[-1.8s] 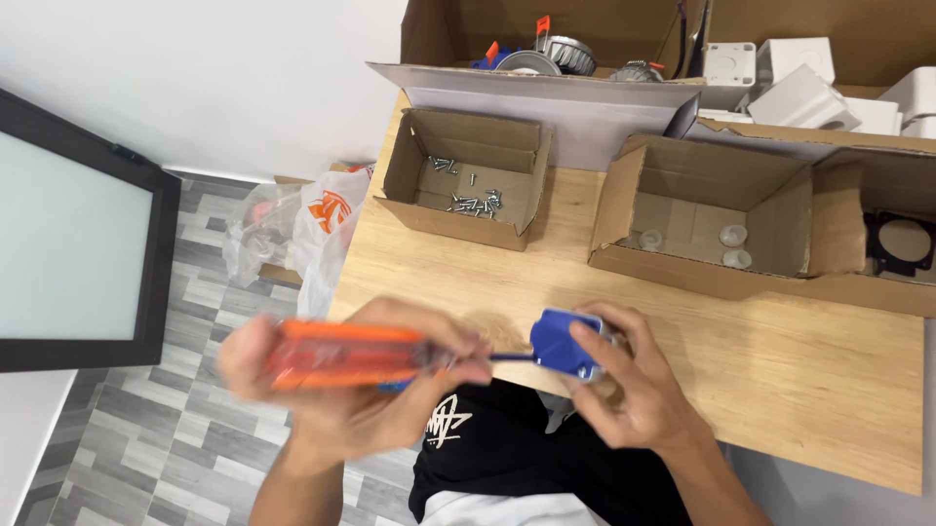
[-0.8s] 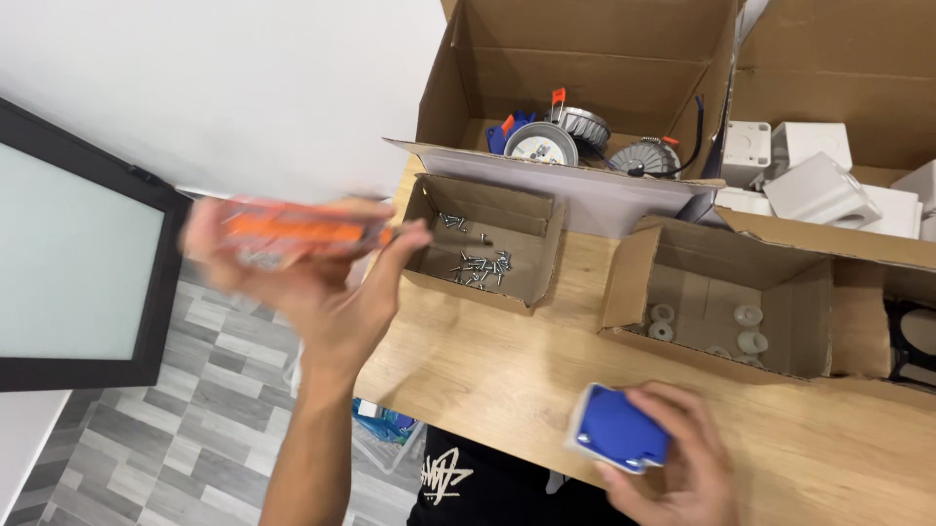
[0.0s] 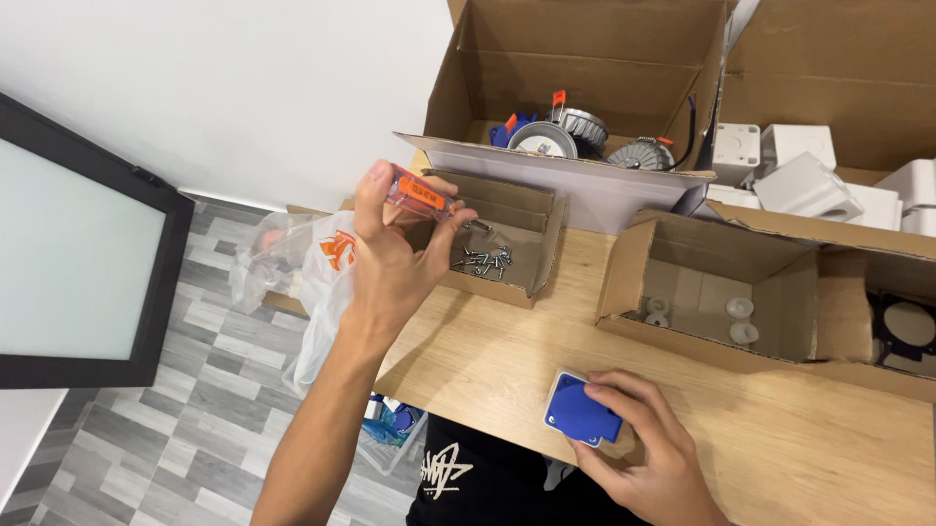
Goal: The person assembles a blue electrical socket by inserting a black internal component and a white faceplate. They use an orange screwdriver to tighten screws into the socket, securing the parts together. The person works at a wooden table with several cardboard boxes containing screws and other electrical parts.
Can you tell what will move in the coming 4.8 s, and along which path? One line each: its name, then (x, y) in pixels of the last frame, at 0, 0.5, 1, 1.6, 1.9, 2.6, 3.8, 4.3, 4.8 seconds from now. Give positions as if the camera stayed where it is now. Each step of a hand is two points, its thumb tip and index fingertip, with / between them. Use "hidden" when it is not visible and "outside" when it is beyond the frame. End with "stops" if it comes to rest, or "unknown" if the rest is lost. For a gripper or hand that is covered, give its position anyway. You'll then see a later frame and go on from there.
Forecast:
orange-handled screwdriver: (434, 202) (370, 364) (453, 430) (446, 427) (446, 424) (328, 427) (570, 433) hidden hidden
blue and white electrical socket: (582, 409) (583, 405) (583, 405) (583, 405) (583, 405) (581, 406) (603, 410) (599, 425) (610, 435)
small silver screw: (486, 228) (602, 357) (636, 426) (627, 427) (594, 413) (513, 378) hidden hidden hidden
left hand: (460, 213)/(387, 179) (453, 338)/(177, 361) (508, 422)/(331, 394) (495, 418)/(324, 394) (494, 417)/(330, 389) (374, 393)/(167, 439) (589, 497)/(584, 386) (616, 471)/(532, 424) (551, 510)/(593, 496)
right hand: (566, 438)/(586, 387) (598, 434)/(635, 371) (629, 435)/(633, 417) (618, 438)/(625, 421) (607, 440)/(620, 433) (536, 424)/(575, 376) (569, 450)/(581, 384) (589, 446)/(584, 392) (591, 445)/(603, 442)

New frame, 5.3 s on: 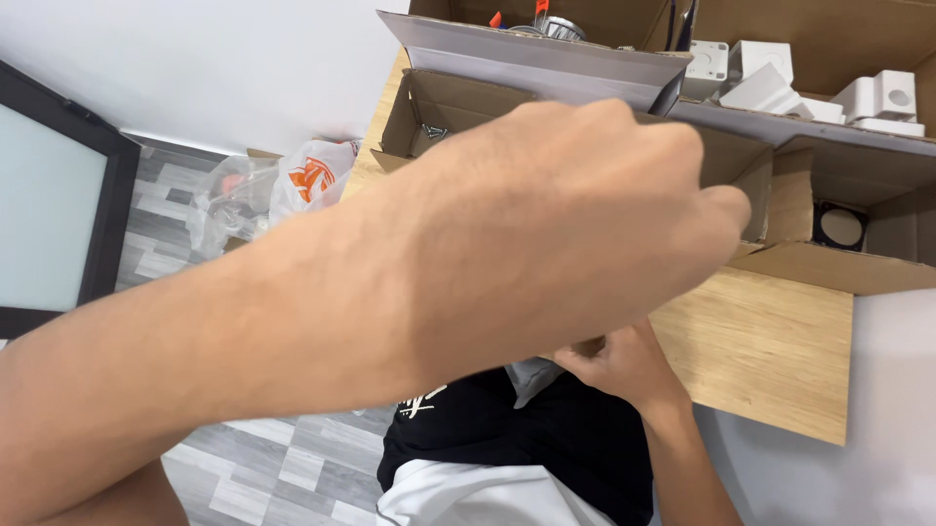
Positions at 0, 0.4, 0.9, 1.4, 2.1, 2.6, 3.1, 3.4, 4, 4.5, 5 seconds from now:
left hand: (552, 228)/(610, 258) (566, 250)/(582, 306) (613, 245)/(639, 230) (587, 292)/(627, 315) (544, 238)/(605, 255) (545, 318)/(606, 330) (559, 255)/(624, 273) (536, 286)/(617, 315) (540, 293)/(620, 322) (567, 262)/(618, 249) (514, 272)/(579, 329)

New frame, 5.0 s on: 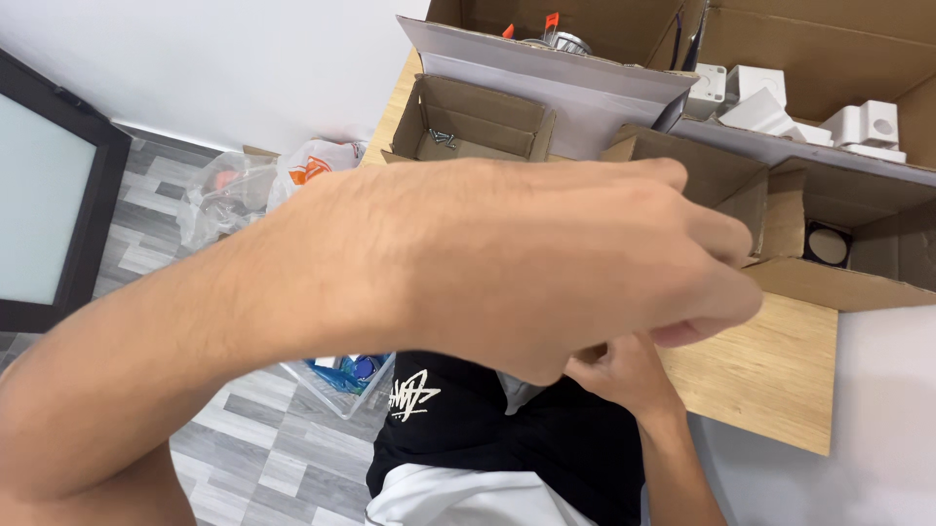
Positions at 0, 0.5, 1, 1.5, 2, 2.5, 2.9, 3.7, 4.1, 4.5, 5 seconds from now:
orange-handled screwdriver: hidden (649, 210) (632, 267) (640, 245) (613, 249) (605, 255) (625, 282) (601, 270) (601, 261) (593, 176) (616, 252)
blue and white electrical socket: hidden hidden (565, 299) (587, 334) (578, 311) (580, 318) (593, 318) (584, 315) (582, 313) (575, 308) (577, 305)
left hand: (542, 274)/(607, 330) (628, 274)/(726, 202) (635, 269)/(709, 209) (636, 267)/(658, 196) (545, 249)/(696, 185) (561, 280)/(671, 170) (536, 328)/(691, 215) (563, 281)/(657, 190) (564, 287)/(643, 176) (556, 214)/(596, 43) (493, 262)/(590, 218)
right hand: (562, 344)/(577, 351) (565, 337)/(567, 309) (555, 337)/(564, 296) (553, 337)/(556, 296) (562, 338)/(564, 284) (562, 335)/(560, 293) (566, 337)/(569, 305) (538, 323)/(558, 283) (546, 327)/(566, 280) (545, 322)/(568, 276) (601, 344)/(645, 267)

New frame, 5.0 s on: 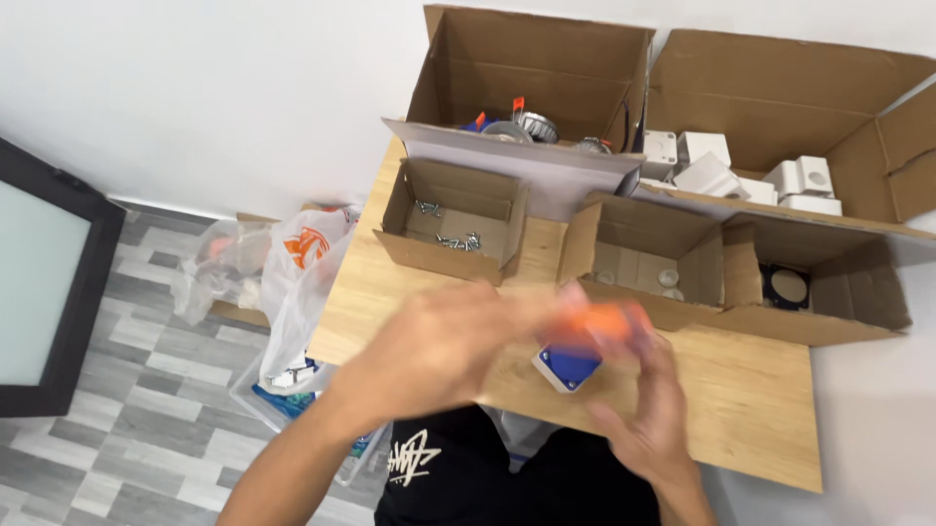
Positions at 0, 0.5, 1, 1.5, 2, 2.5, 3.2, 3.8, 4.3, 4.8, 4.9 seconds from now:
orange-handled screwdriver: (592, 329) (633, 391) (700, 431) (696, 412) (654, 383) (622, 366) (617, 292) (496, 223) (612, 275) (647, 396) (642, 401)
blue and white electrical socket: (567, 364) (567, 364) (567, 364) (571, 367) (517, 350) (498, 365) (497, 354) (487, 342) stops
small silver screw: hidden hidden hidden hidden hidden hidden hidden (410, 198) (458, 218) (457, 348) (455, 355)
left hand: (485, 338)/(566, 304) (490, 230)/(499, 220) (449, 233)/(460, 230) (596, 382)/(602, 330) (542, 374)/(537, 311) (501, 366)/(496, 336) (499, 365)/(482, 322) (487, 346)/(469, 312) (465, 358)/(446, 303) (442, 348)/(438, 322) (445, 351)/(439, 333)
right hand: (592, 404)/(624, 328) (685, 441)/(670, 415) (692, 475)/(688, 439) (697, 424)/(712, 411) (663, 394)/(666, 381) (623, 381)/(629, 364) (635, 324)/(644, 290) (514, 235)/(511, 223) (631, 297)/(647, 267) (690, 435)/(683, 394) (686, 438)/(683, 395)

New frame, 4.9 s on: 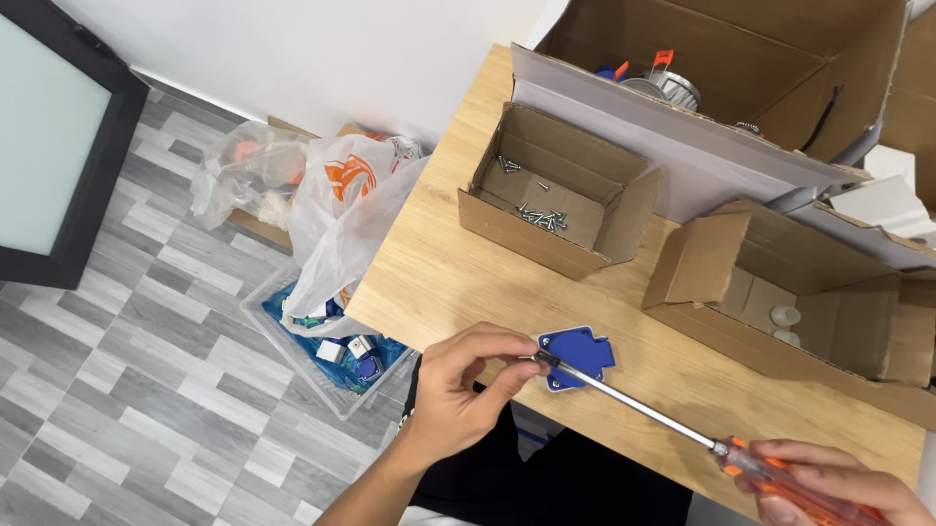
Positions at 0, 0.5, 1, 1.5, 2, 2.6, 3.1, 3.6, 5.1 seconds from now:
orange-handled screwdriver: (724, 450) (721, 467) (808, 524) (810, 359) (752, 319) (753, 310) (749, 304) (784, 327) (773, 323)
small silver screw: (526, 358) (549, 351) (573, 343) (598, 335) hidden hidden hidden hidden hidden
left hand: (534, 367)/(532, 344) (529, 374)/(529, 363) (573, 469)/(578, 456) (611, 416)/(590, 307) (607, 390)/(600, 324) (608, 392)/(606, 325) (610, 390)/(601, 329) (611, 393)/(598, 332) (615, 395)/(606, 329)
right hand: (770, 507)/(785, 463) outside/(786, 495) outside/(905, 498) (920, 379)/(867, 317) (752, 349)/(747, 278) (706, 339)/(809, 237) (677, 325)/(758, 258) (821, 318)/(748, 267) (762, 334)/(756, 266)

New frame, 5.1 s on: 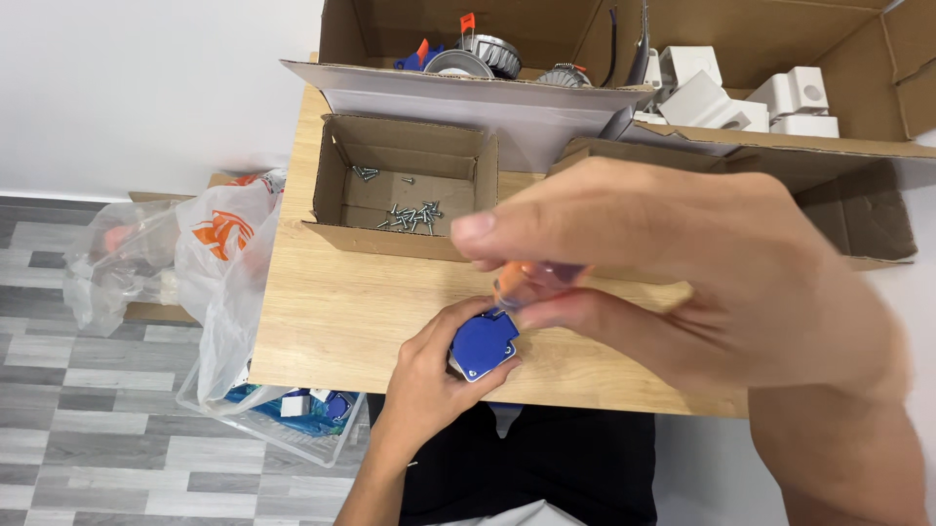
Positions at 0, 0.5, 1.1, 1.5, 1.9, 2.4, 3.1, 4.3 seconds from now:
orange-handled screwdriver: (524, 282) (500, 277) (504, 291) (492, 279) (488, 290) (524, 296) (521, 316) (592, 321)
right hand: (525, 293)/(486, 236) (489, 295)/(425, 224) (482, 300)/(431, 216) (478, 290)/(439, 253) (468, 306)/(413, 246) (455, 329)/(457, 248) (493, 323)/(489, 286) (547, 341)/(618, 274)

